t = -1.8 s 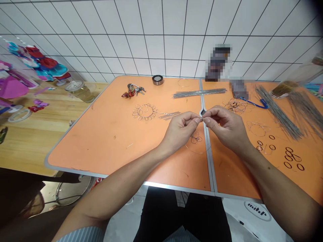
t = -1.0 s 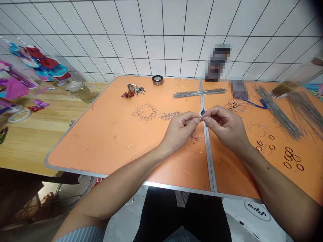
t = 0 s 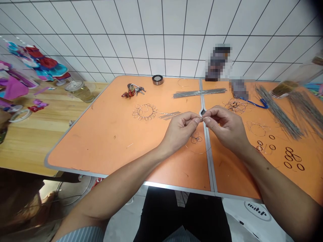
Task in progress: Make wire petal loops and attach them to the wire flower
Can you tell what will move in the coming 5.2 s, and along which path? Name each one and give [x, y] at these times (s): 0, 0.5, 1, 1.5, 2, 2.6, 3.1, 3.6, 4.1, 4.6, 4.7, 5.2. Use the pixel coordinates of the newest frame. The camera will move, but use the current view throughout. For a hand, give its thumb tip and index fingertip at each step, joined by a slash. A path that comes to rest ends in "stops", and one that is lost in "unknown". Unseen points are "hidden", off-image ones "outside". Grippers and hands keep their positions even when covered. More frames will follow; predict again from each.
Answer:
left hand: [204, 118]/[201, 125] [206, 117]/[201, 126] [203, 117]/[201, 125] [203, 117]/[201, 125] [203, 117]/[201, 125] [201, 116]/[199, 121] [202, 116]/[197, 122] [200, 119]/[191, 124] [201, 119]/[194, 123] [202, 120]/[193, 124] [202, 120]/[192, 125] [199, 117]/[199, 123]

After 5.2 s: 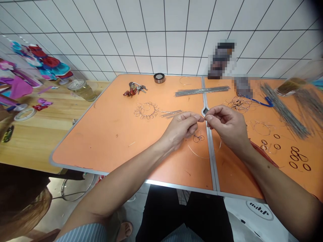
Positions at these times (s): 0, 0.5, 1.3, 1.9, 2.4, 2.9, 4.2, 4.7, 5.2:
large thin silver wire loop: [203, 139] [203, 138] [200, 136] [200, 135] [201, 135] [200, 135] [201, 135] [195, 125] [190, 116]
left hand: [202, 115]/[202, 122] [204, 118]/[204, 125] [203, 117]/[203, 124] [204, 115]/[203, 122] [204, 115]/[203, 123] [204, 115]/[199, 125] [208, 121]/[200, 125] [194, 112]/[192, 111] [179, 108]/[180, 109]
right hand: [205, 117]/[207, 117] [204, 119]/[206, 120] [204, 118]/[204, 119] [204, 114]/[204, 115] [204, 115]/[203, 115] [202, 116]/[203, 117] [202, 119]/[204, 122] [200, 122]/[200, 124] [205, 111]/[205, 120]

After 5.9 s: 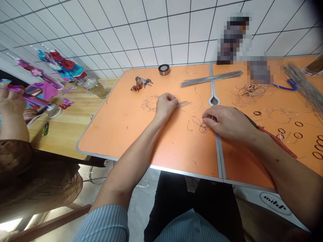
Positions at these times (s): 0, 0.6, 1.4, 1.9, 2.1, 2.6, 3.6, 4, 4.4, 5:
small copper wire flower: [204, 126] [204, 127] [203, 120] [203, 118] [204, 117] stops
left hand: [176, 102]/[175, 101] [173, 103]/[174, 104] [210, 117]/[208, 116] [204, 117]/[203, 117] [206, 115]/[203, 114] [204, 114]/[202, 114] [205, 113]/[202, 110] [205, 112]/[203, 110] [201, 114]/[202, 114] [205, 113]/[204, 113]
right hand: [207, 118]/[206, 122] [205, 124]/[206, 126] [205, 118]/[209, 121] [210, 111]/[210, 115] [207, 114]/[206, 114] [207, 115]/[207, 116] [208, 111]/[207, 111] [207, 111]/[207, 114] stops

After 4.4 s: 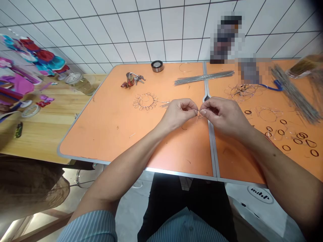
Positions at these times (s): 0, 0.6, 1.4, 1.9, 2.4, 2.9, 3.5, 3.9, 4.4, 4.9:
small copper wire flower: [199, 116] [201, 115] [203, 112] [202, 115] [204, 111] [202, 118] [201, 115] [201, 115] [200, 114] [197, 115]
left hand: [196, 113]/[196, 113] [200, 112]/[198, 112] [197, 110]/[195, 110] [195, 113]/[194, 112] [201, 116]/[199, 115] [206, 114]/[200, 111] [196, 111]/[197, 112] [206, 109]/[198, 114] [198, 107]/[195, 112] [202, 109]/[197, 113]
right hand: [203, 111]/[203, 115] [201, 111]/[203, 114] [205, 107]/[208, 110] [201, 110]/[202, 114] [205, 98]/[210, 105] [196, 114]/[204, 117] [200, 112]/[201, 109] [201, 111]/[201, 112] [200, 113]/[199, 106] [199, 112]/[200, 112]

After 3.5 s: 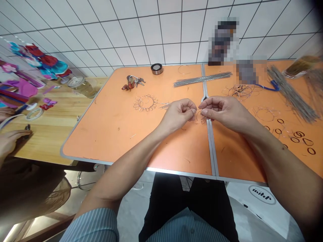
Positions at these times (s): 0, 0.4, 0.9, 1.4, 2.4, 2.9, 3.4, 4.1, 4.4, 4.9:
small copper wire flower: [200, 116] [200, 115] [198, 114] [196, 115] [209, 102] [201, 114] [198, 118] [198, 115] stops
left hand: [194, 112]/[195, 112] [204, 109]/[197, 114] [197, 108]/[194, 112] [200, 110]/[195, 113] [187, 100]/[185, 103] unknown
right hand: [199, 113]/[199, 110] [199, 112]/[199, 112] [198, 113]/[198, 107] [197, 113]/[199, 112] [213, 97]/[216, 97] [206, 106]/[207, 107] [197, 115]/[201, 114] [199, 110]/[200, 106] [196, 113]/[198, 107] [200, 113]/[199, 107]

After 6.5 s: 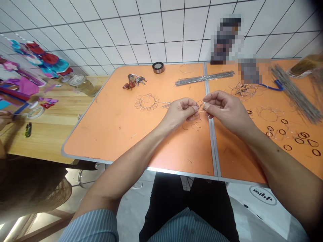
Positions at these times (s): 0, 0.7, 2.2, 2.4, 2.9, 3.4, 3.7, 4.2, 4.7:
left hand: [203, 108]/[197, 110] [197, 108]/[197, 109] [194, 108]/[195, 108] [194, 107]/[194, 107] [196, 107]/[196, 109] [206, 104]/[196, 105] [205, 106]/[197, 106] [199, 108]/[197, 107] [199, 108]/[197, 109]
right hand: [201, 108]/[203, 103] [203, 106]/[206, 109] [204, 104]/[206, 100] [200, 106]/[202, 105] [197, 110]/[200, 110] [200, 106]/[202, 108] [198, 105]/[202, 106] [198, 104]/[203, 104] [203, 106]/[202, 108]

